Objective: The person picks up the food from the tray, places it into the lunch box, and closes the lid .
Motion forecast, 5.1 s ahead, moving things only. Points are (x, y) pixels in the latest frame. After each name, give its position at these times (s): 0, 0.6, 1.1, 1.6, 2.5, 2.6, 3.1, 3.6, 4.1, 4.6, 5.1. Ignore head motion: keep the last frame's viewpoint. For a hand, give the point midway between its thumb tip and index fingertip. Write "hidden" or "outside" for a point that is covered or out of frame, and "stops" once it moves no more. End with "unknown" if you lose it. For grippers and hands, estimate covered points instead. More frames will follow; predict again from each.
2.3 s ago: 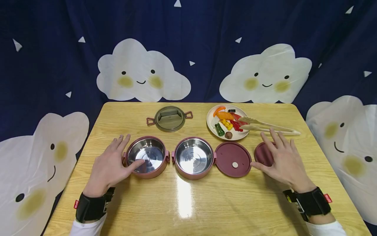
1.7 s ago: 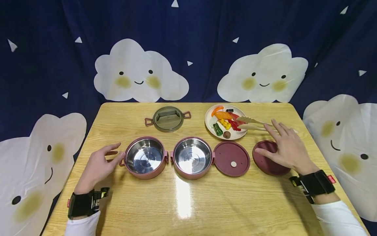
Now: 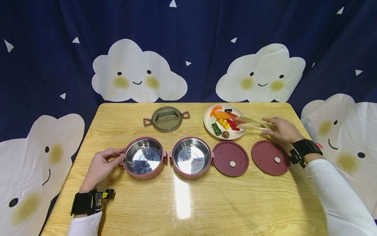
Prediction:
wooden tongs: (262, 125) (262, 125) (263, 125) (266, 124) (270, 115) (271, 115) (269, 114) (266, 115) (264, 117) (266, 116) (268, 112)
right hand: (264, 125) (263, 127) (265, 126) (266, 126) (274, 117) (273, 118) (270, 118) (266, 120) (264, 121) (267, 121) (270, 117)

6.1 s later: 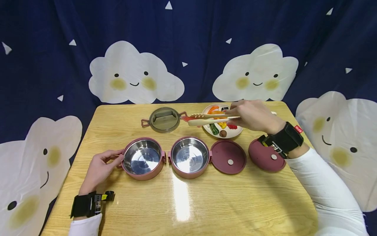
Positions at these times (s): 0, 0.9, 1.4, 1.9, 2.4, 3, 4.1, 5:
wooden tongs: (225, 118) (187, 129) (174, 137) (169, 141) (165, 142) (160, 143) (182, 131) (235, 116)
pinkish-red tuna sushi piece: (190, 119) (152, 136) (143, 147) (143, 150) stops
right hand: (228, 121) (192, 130) (181, 139) (176, 142) (174, 142) (169, 140) (189, 135) (238, 119)

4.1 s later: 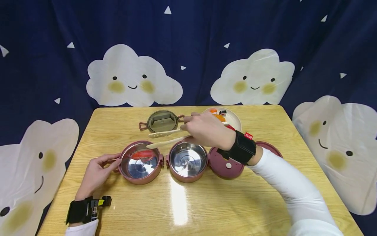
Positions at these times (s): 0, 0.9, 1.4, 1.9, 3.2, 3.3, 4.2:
wooden tongs: (180, 134) (233, 119) (254, 123) (257, 129) (259, 129) (260, 129) (253, 121)
dark red pepper piece: (229, 127) (229, 127) (229, 127) (229, 127) (227, 126) (227, 125) (215, 116)
right hand: (188, 138) (236, 122) (255, 127) (258, 134) (259, 134) (259, 133) (254, 123)

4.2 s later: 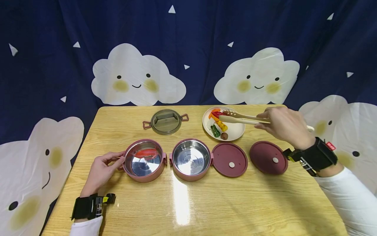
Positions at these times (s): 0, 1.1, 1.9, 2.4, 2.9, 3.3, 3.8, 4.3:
wooden tongs: (257, 120) (207, 127) (183, 145) (174, 152) (169, 155) (167, 156) (166, 155) (172, 153)
dark red pepper piece: (219, 115) (170, 127) (149, 150) (145, 160) (143, 163) stops
right hand: (258, 123) (212, 131) (190, 148) (182, 154) (176, 157) (174, 157) (174, 158) (178, 156)

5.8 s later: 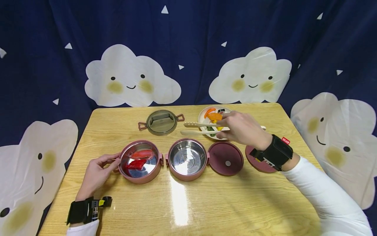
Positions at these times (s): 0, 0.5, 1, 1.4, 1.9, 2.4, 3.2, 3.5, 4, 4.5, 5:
wooden tongs: (217, 128) (232, 125) (239, 125) (240, 128) (238, 130) (239, 128) (232, 123) (221, 124) (203, 129) (186, 136) (170, 149)
green pepper piece: (211, 130) (211, 130) (211, 130) (211, 130) (210, 129) (209, 126) (197, 121) (185, 123) (169, 131) (152, 141) (140, 159)
right hand: (219, 133) (232, 128) (239, 129) (240, 132) (239, 134) (239, 131) (233, 125) (225, 128) (209, 133) (194, 140) (178, 153)

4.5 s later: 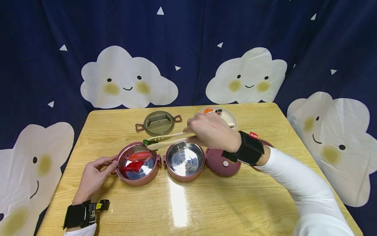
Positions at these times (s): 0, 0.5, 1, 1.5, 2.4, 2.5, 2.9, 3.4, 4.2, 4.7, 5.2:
wooden tongs: (183, 136) (167, 150) (161, 159) (158, 162) (161, 155) (164, 152) (176, 141) (195, 129) (229, 116) (238, 111) (239, 115)
green pepper piece: (148, 142) (137, 160) (134, 169) (133, 173) stops
right hand: (191, 141) (175, 153) (168, 160) (168, 163) (169, 158) (171, 156) (182, 144) (199, 132) (230, 118) (239, 113) (239, 117)

